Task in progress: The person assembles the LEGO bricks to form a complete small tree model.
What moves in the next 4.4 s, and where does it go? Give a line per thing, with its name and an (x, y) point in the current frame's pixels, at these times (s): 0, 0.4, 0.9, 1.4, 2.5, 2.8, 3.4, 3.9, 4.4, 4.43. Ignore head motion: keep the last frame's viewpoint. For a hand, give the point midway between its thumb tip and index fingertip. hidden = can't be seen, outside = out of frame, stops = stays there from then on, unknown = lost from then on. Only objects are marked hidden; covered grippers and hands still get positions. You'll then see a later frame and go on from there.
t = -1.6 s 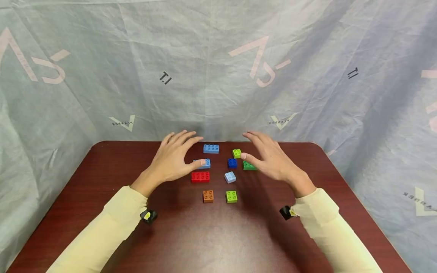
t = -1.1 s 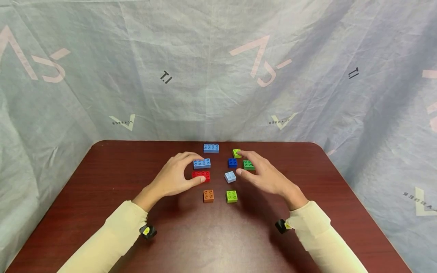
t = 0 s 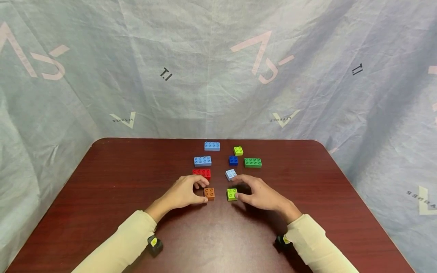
orange square LEGO brick: (210, 194) (209, 194) (211, 200) (214, 202) (218, 204) (217, 204) hidden hidden hidden hidden
lime green square LEGO brick: (232, 194) (232, 194) (232, 194) (228, 195) (219, 196) stops
left hand: (211, 193) (210, 196) (211, 201) (215, 204) (217, 201) stops
right hand: (235, 188) (236, 193) (236, 195) (232, 196) (223, 197) stops

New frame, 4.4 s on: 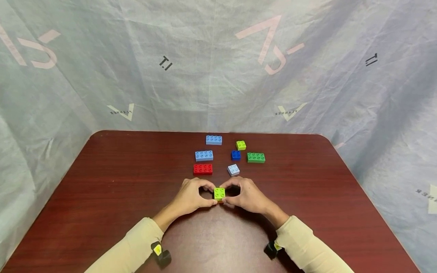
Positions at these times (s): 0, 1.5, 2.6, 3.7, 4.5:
pale blue square LEGO brick: (234, 170) (233, 170) (231, 174) (222, 191) (221, 190)
right hand: (223, 195) (238, 168) (235, 174) (226, 192) (225, 192)

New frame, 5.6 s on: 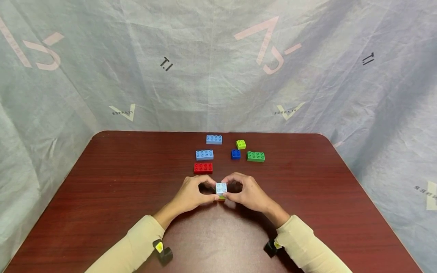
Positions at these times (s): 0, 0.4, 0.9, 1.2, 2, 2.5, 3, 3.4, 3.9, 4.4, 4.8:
red long LEGO brick: (203, 168) (203, 168) (203, 168) (203, 168) (204, 167) (204, 168) (204, 168) (204, 169) (209, 178) (211, 184) (211, 185)
left hand: (221, 192) (220, 192) (221, 193) (217, 184) (210, 167) (209, 167) (210, 168) (210, 169) (215, 178) (218, 186) (218, 187)

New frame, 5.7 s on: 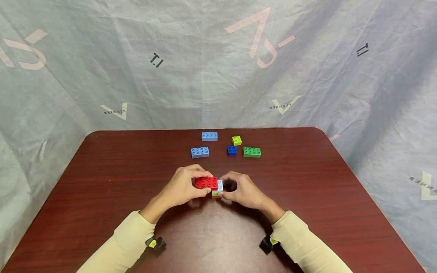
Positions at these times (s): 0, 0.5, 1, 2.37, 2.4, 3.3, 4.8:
green long LEGO brick: (252, 152) (252, 152) (252, 152) (252, 152) (252, 152) (252, 152) (231, 178)
right hand: (222, 189) (221, 189) (221, 190) (246, 153) (247, 151) (253, 152) (232, 180)

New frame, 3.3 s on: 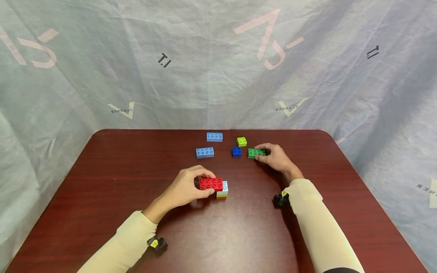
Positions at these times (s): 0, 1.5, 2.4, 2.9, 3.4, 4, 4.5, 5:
pale blue square LEGO brick: (224, 189) (224, 190) (222, 193) (221, 193) (221, 193) (219, 195) (217, 197) (215, 198)
red long LEGO brick: (211, 184) (212, 184) (211, 184) (211, 184) (211, 184) (208, 186) (205, 187) (203, 189)
green long LEGO brick: (257, 153) (237, 180) (234, 183) (233, 183) (234, 183) (231, 184) (229, 187) (228, 189)
left hand: (216, 186) (217, 186) (217, 185) (216, 186) (216, 186) (212, 188) (210, 189) (207, 191)
right hand: (258, 153) (237, 181) (230, 185) (229, 185) (229, 186) (228, 186) (227, 159) (217, 150)

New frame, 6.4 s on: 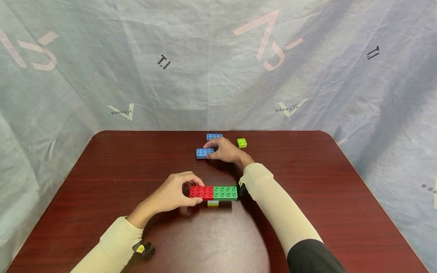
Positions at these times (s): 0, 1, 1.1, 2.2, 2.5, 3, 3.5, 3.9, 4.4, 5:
orange square LEGO brick: (213, 206) (219, 200) stops
lime green square LEGO brick: (213, 205) (219, 198) stops
pale blue square LEGO brick: (213, 202) (219, 195) stops
red long LEGO brick: (201, 193) (208, 186) stops
green long LEGO brick: (225, 193) (231, 185) (231, 185) (234, 180) stops
light blue long LEGO brick: (205, 153) (223, 152) (226, 153) (216, 180) stops
left hand: (205, 194) (211, 188) (211, 187) (211, 185) stops
right hand: (207, 153) (226, 152) (228, 154) (219, 181) (218, 182) (218, 182) (223, 182) stops

